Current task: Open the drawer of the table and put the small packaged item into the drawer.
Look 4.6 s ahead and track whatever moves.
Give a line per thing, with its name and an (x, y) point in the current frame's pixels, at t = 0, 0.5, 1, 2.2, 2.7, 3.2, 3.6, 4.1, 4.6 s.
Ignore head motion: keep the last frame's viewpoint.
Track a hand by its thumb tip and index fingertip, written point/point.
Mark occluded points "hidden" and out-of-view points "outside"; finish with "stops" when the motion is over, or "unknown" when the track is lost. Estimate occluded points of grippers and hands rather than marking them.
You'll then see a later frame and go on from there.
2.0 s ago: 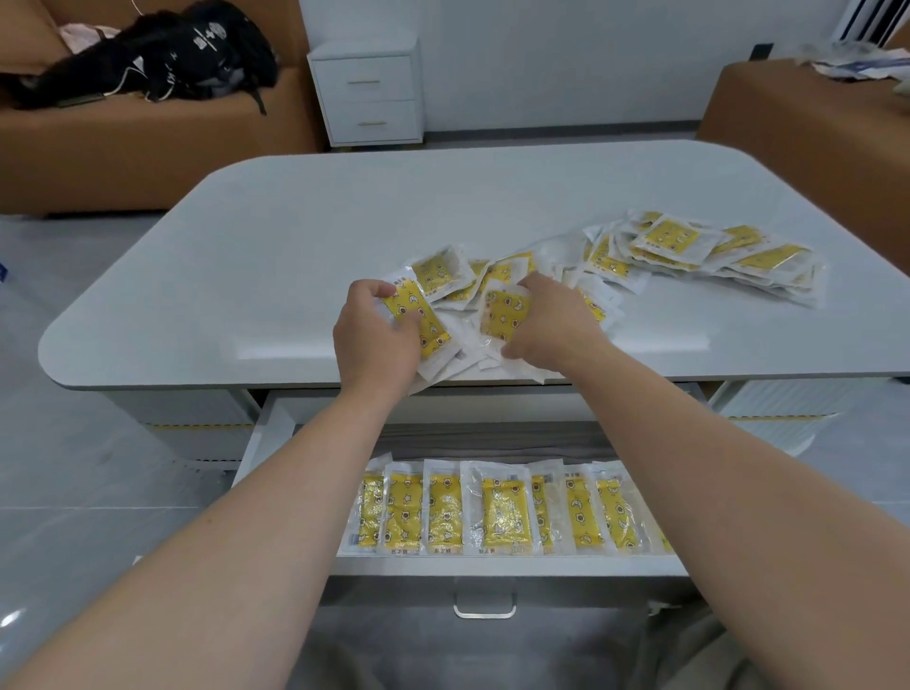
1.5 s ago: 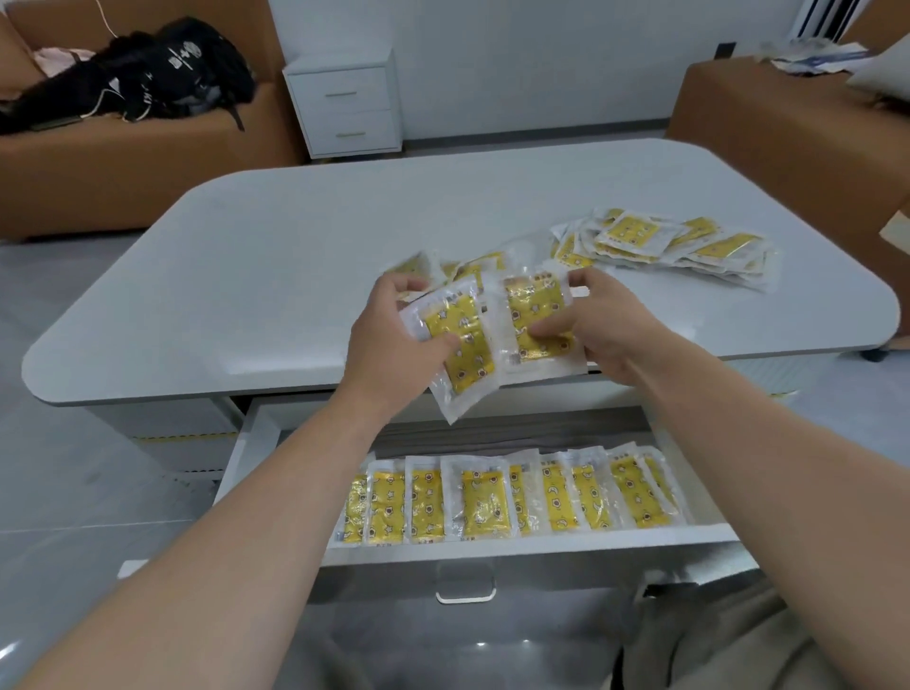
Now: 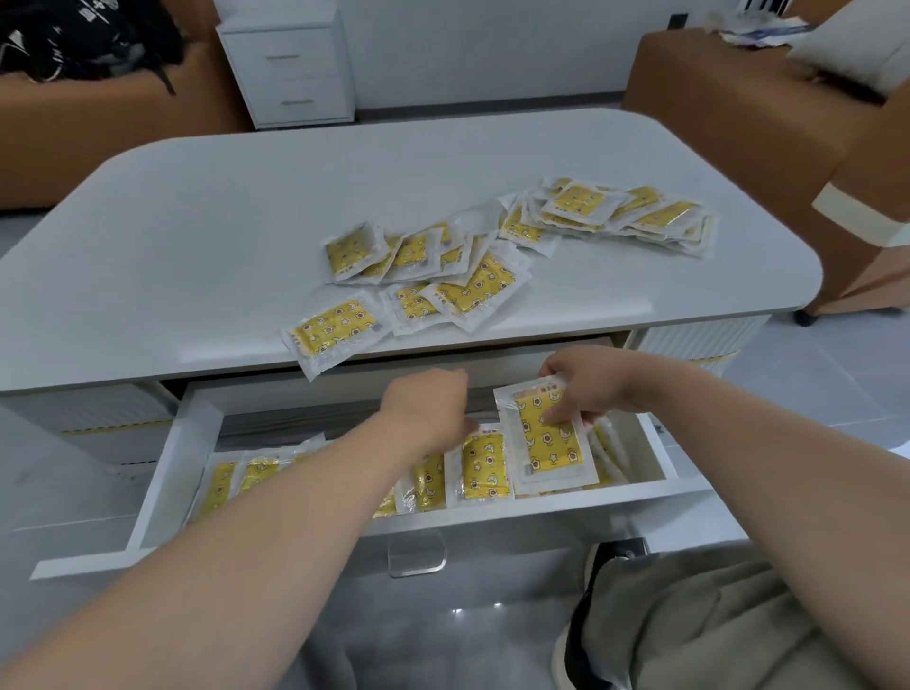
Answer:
yellow and white sachet: (547, 428) (518, 467) stops
yellow and white sachet: (333, 329) (333, 329) (333, 329) (356, 300) (470, 337) (494, 348) (481, 359) (483, 353) (569, 398)
yellow and white sachet: (476, 285) (476, 285) (476, 285) (502, 311) (547, 332) (569, 417) (546, 459) stops
left hand: (479, 417)/(457, 398) (398, 332)/(392, 333) (365, 313)/(359, 299) (345, 304)/(335, 301) (475, 318)/(466, 315) (498, 340)/(482, 325) (488, 355)/(466, 336) (489, 346)/(472, 331) (495, 339)/(491, 330)
right hand: (549, 420)/(542, 396) (523, 473)/(530, 438) (495, 392)/(530, 399) (544, 301)/(520, 280) (541, 336)/(566, 312) (584, 435)/(574, 386) (560, 471)/(558, 438) (561, 447)/(558, 407) (578, 412)/(580, 380)

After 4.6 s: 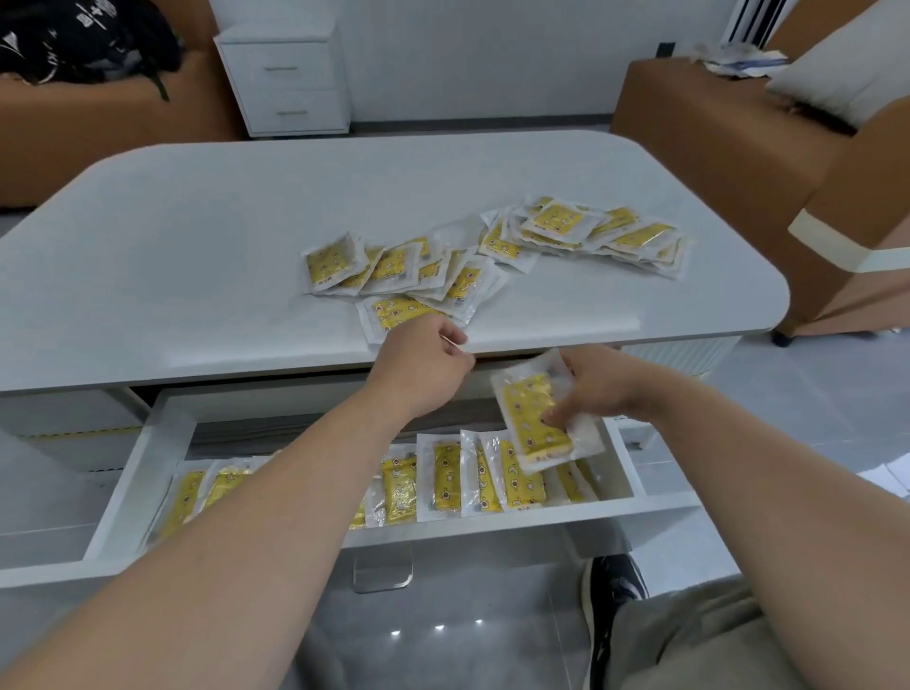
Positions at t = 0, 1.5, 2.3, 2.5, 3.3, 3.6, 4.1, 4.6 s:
yellow and white sachet: (537, 414) (556, 472) (556, 472) (556, 472) (556, 472) (556, 472) (556, 472) hidden
yellow and white sachet: (400, 313) (428, 324) (462, 343) (464, 334) (446, 334) (464, 339) (530, 417) (548, 469)
yellow and white sachet: (331, 262) (331, 262) (331, 257) (317, 270) (326, 342) (335, 330) (431, 393) (441, 418)
left hand: (466, 354)/(463, 344) (407, 333)/(400, 343) (377, 280)/(338, 264) (368, 285)/(333, 270) (335, 345)/(290, 322) (337, 348)/(321, 320) (439, 378)/(432, 364) (448, 403)/(440, 382)
right hand: (548, 427)/(551, 395) (479, 358)/(488, 385) (461, 337)/(465, 341) (462, 328)/(467, 330) (441, 332)/(454, 331) (456, 329)/(468, 322) (521, 404)/(522, 379) (541, 457)/(537, 440)

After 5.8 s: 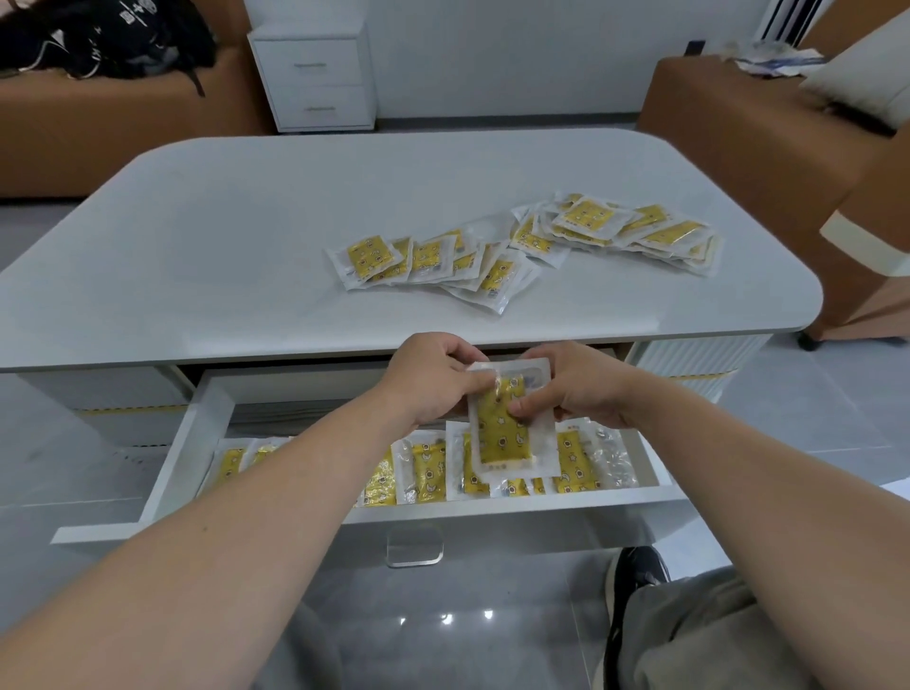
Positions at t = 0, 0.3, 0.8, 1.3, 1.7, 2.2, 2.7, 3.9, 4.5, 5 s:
yellow and white sachet: (508, 418) (532, 454) (526, 462) (527, 458) (527, 458) (527, 458) (527, 458) (527, 458) hidden hidden
yellow and white sachet: (398, 260) (398, 260) (398, 260) (398, 260) (398, 260) (398, 260) (395, 318) (403, 322) (420, 406) (412, 415)
yellow and white sachet: (498, 275) (498, 275) (498, 275) (498, 275) (498, 275) (489, 258) (470, 261) (479, 349) (484, 456) (479, 450)
yellow and white sachet: (370, 256) (370, 256) (370, 256) (370, 256) (370, 256) (353, 267) (379, 277) stops
left hand: (494, 378)/(484, 367) (462, 345)/(460, 346) (465, 344)/(465, 339) (425, 292)/(421, 275) (406, 299)/(369, 265) (397, 306)/(364, 294) (387, 306)/(374, 297) (390, 298)/(374, 271) (433, 398)/(425, 379) (410, 401)/(412, 393)
right hand: (514, 419)/(511, 392) (540, 454)/(544, 429) (536, 455)/(536, 405) (503, 322)/(498, 326) (462, 288)/(465, 246) (464, 275)/(467, 277) (486, 253)/(500, 242) (496, 339)/(485, 324) (498, 447)/(488, 427) (488, 437)/(461, 402)

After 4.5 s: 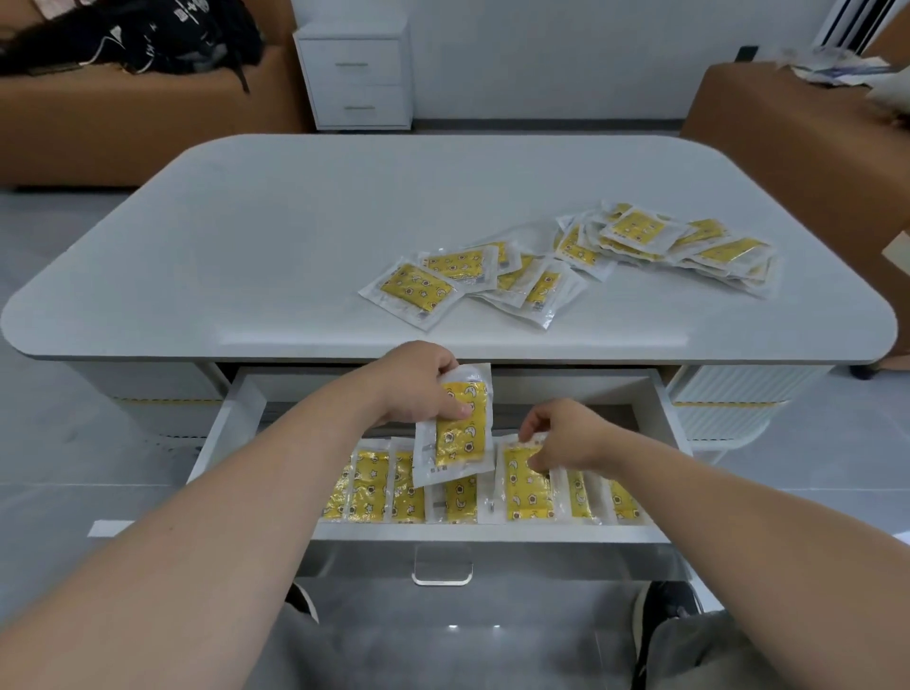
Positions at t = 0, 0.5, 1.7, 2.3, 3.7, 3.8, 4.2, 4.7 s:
yellow and white sachet: (459, 423) (450, 430) (486, 490) (488, 486) (488, 486) (488, 486) (488, 486) hidden
yellow and white sachet: (415, 287) (415, 287) (418, 287) (435, 315) (432, 353) (430, 352) (400, 395) (349, 434)
yellow and white sachet: (543, 286) (543, 286) (543, 286) (546, 285) (521, 320) (515, 322) (483, 388) (437, 476)
left hand: (472, 414)/(464, 393) (447, 415)/(449, 407) (429, 315)/(417, 289) (440, 316)/(427, 334) (449, 356)/(409, 302) (442, 353)/(414, 309) (415, 397)/(407, 374) (360, 436)/(360, 419)
right hand: (533, 467)/(524, 445) (524, 456)/(496, 417) (486, 452)/(479, 415) (504, 326)/(507, 297) (521, 318)/(538, 296) (515, 314)/(528, 303) (475, 377)/(488, 378) (426, 473)/(438, 464)

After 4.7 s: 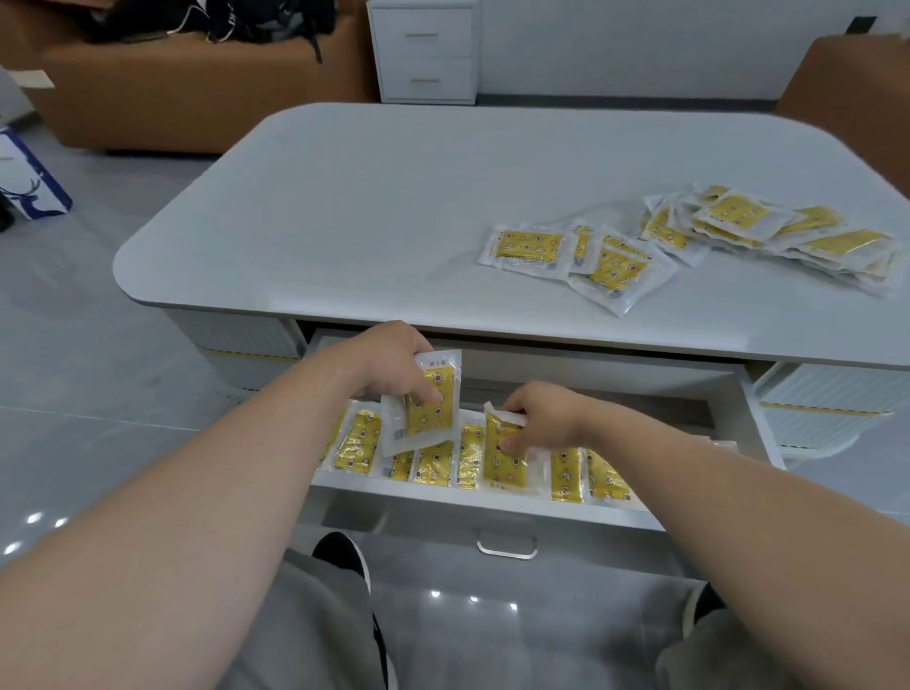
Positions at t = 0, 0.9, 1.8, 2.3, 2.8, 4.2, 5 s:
yellow and white sachet: (429, 400) (475, 451) (480, 461) stops
yellow and white sachet: (505, 451) (564, 468) stops
yellow and white sachet: (529, 246) (529, 246) (529, 246) (528, 262) (547, 304) (377, 411) (386, 451)
yellow and white sachet: (616, 270) (616, 270) (616, 270) (603, 285) (593, 320) (433, 450) (441, 456)
left hand: (439, 403)/(438, 387) (478, 447)/(481, 424) (565, 317)/(539, 315) (562, 285)/(531, 268) (548, 301)/(526, 277) (375, 394)/(383, 381) (388, 446)/(390, 412)
right hand: (497, 447)/(507, 439) (532, 409)/(532, 409) (615, 288)/(615, 280) (612, 301)/(621, 289) (607, 317)/(623, 282) (426, 444)/(432, 414) (437, 398)/(450, 380)

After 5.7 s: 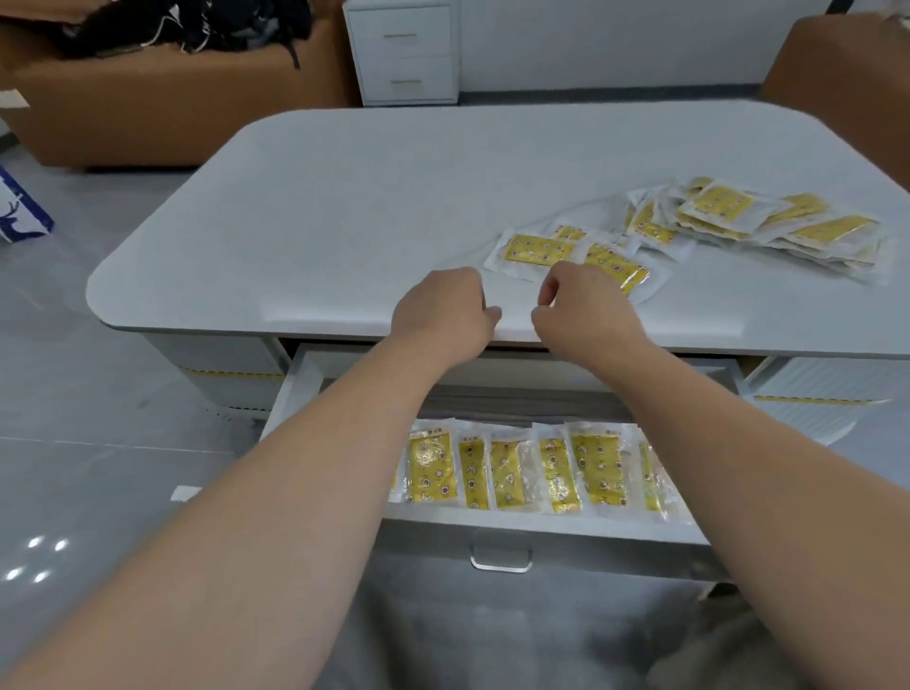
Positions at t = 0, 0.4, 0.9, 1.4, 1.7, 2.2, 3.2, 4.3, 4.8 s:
yellow and white sachet: (539, 252) (539, 254) (522, 311) (505, 314) (513, 319) (469, 338) (339, 459) hidden hidden
yellow and white sachet: (616, 267) (614, 276) (589, 306) (580, 326) (583, 322) (551, 327) (422, 391) (306, 457) (306, 460)
left hand: (493, 306)/(472, 310) (554, 297)/(535, 268) (524, 301)/(496, 312) (512, 323)/(474, 289) (523, 339)/(488, 280) (442, 335)/(458, 320) (332, 449)/(334, 419) (262, 374)/(285, 357) (313, 331)/(323, 314)
right hand: (549, 310)/(542, 303) (624, 283)/(637, 304) (596, 318)/(611, 308) (587, 330)/(594, 286) (598, 315)/(597, 284) (552, 317)/(576, 260) (429, 381)/(437, 361) (323, 447)/(322, 420) (322, 416)/(329, 395)

